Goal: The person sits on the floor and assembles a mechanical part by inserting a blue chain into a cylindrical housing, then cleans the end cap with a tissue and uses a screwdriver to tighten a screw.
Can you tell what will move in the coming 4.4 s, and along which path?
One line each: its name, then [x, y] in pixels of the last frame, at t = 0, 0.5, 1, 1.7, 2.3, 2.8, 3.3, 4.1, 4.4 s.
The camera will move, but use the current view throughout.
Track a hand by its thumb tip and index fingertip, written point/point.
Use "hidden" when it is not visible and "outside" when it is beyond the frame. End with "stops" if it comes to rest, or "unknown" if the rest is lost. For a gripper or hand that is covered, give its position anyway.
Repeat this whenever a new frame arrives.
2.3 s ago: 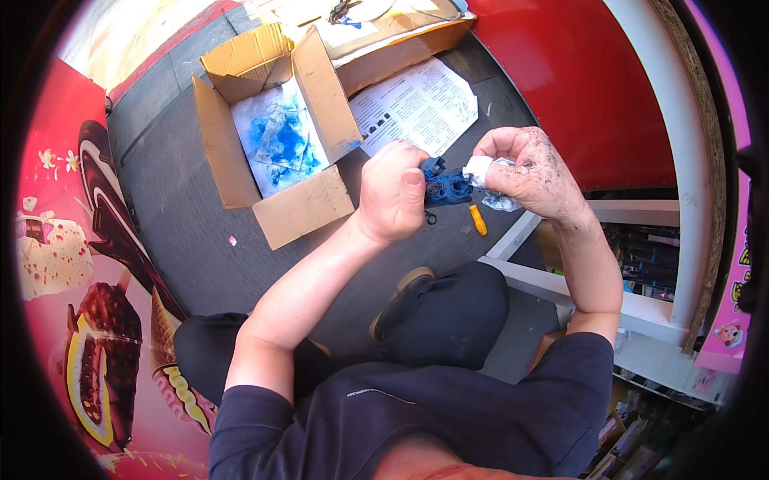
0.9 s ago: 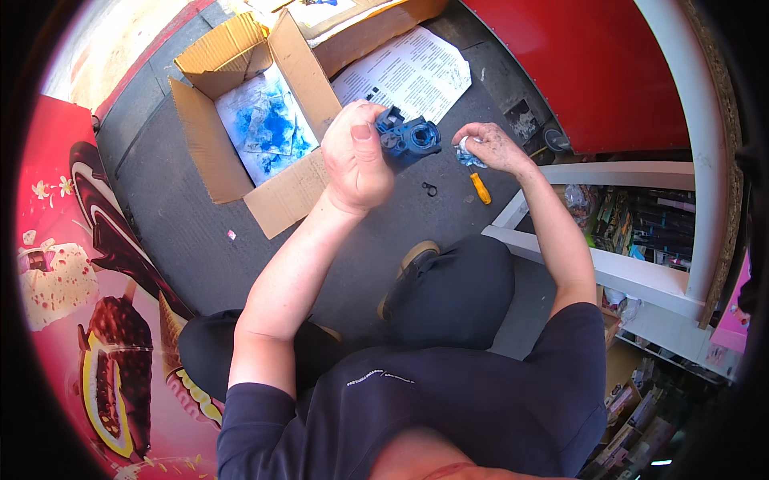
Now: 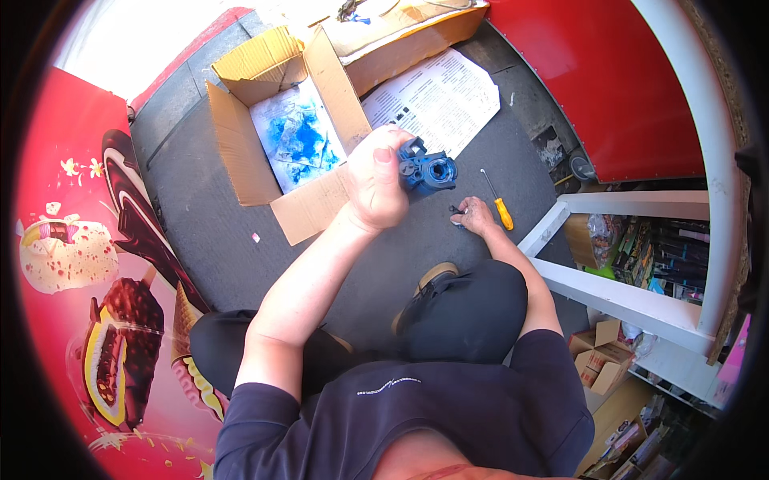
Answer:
blue-stained black toner cartridge: [427, 169] [435, 175] [431, 180] [433, 179] [430, 180] [419, 172] [401, 174] [414, 172] [420, 177]
crumpled white tissue: [499, 173] [504, 169] [484, 161] [491, 196] [477, 205] [503, 155] [483, 201] stops
black ring-shaped end cap: [457, 211] [450, 181] [368, 210] [384, 197] [400, 187] [443, 181] [419, 176] [427, 168] [402, 180]
small silver screw: hidden hidden hidden hidden hidden hidden [482, 171] [437, 157] [408, 160]
left hand: [383, 147]/[412, 147] [398, 151]/[428, 144] [401, 164]/[431, 154] [420, 172]/[435, 155] [421, 175]/[430, 157] [427, 175]/[418, 157] [406, 175]/[401, 156] [406, 178]/[413, 155] [402, 186]/[418, 152]
right hand: [454, 218]/[462, 209] [486, 162]/[480, 147] [452, 175]/[451, 158] [457, 202]/[445, 161] [454, 205]/[442, 169] [486, 156]/[472, 121] [483, 174]/[485, 167] [455, 142]/[445, 132] [422, 157]/[410, 150]

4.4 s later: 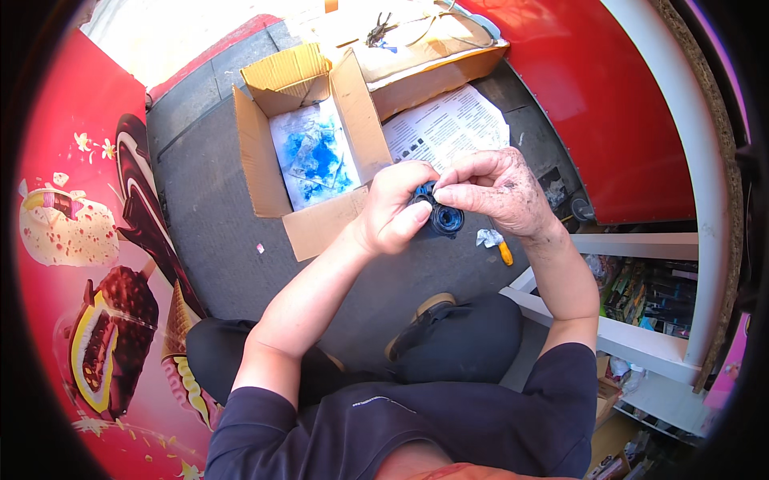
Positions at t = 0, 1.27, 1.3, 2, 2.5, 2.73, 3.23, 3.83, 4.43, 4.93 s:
blue-stained black toner cartridge: [439, 210] [444, 209] [444, 210] [439, 209] [438, 198] [435, 194] [440, 197] [445, 201] [447, 204] [453, 210]
black ring-shaped end cap: [446, 216] [451, 215] [451, 216] [445, 216] [446, 205] [442, 201] [447, 204] [452, 208] [461, 210] [466, 216]
yellow-handled screwdriver: [503, 250] [503, 250] [503, 250] [501, 247] [544, 183] [598, 205] [567, 230] [571, 233] [544, 180] [541, 163]
small silver screw: [433, 194] [438, 194] [438, 195] [433, 203] [435, 192] [432, 186] [438, 189] [445, 193] [453, 197] [459, 203]
left hand: [424, 218]/[438, 186] [439, 211]/[443, 184] [439, 211]/[443, 184] [438, 211]/[434, 194] [432, 200]/[439, 181] [432, 196]/[437, 177] unknown
right hand: [446, 193]/[436, 185] [448, 188]/[446, 191] [446, 188]/[445, 190] [500, 253]/[508, 243] [553, 197]/[562, 186] [611, 235]/[627, 211] [594, 259]/[608, 232] [601, 266]/[612, 234] [605, 200]/[582, 156] [593, 178]/[576, 119]

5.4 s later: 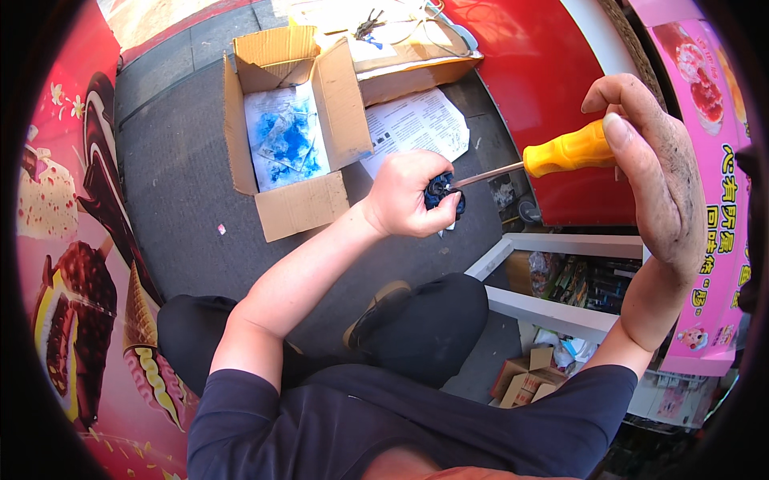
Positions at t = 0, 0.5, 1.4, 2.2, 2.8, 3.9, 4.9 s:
blue-stained black toner cartridge: [442, 193] [447, 198] [454, 206] [419, 246] [413, 244] [403, 236] [425, 179]
black ring-shaped end cap: [454, 198] [459, 203] [467, 213] hidden hidden hidden [441, 180]
yellow-handled screwdriver: [548, 157] [550, 165] [559, 184] [560, 290] [556, 301] [556, 287] [464, 222]
small silver screw: [448, 187] [453, 193] [461, 203] [485, 271] [484, 276] [475, 266] [428, 170]
right hand: [608, 121]/[591, 103] [582, 131]/[580, 111] [607, 177]/[609, 149] [571, 312]/[588, 282] [563, 329]/[574, 303] [567, 310]/[566, 273] [463, 226]/[468, 225]

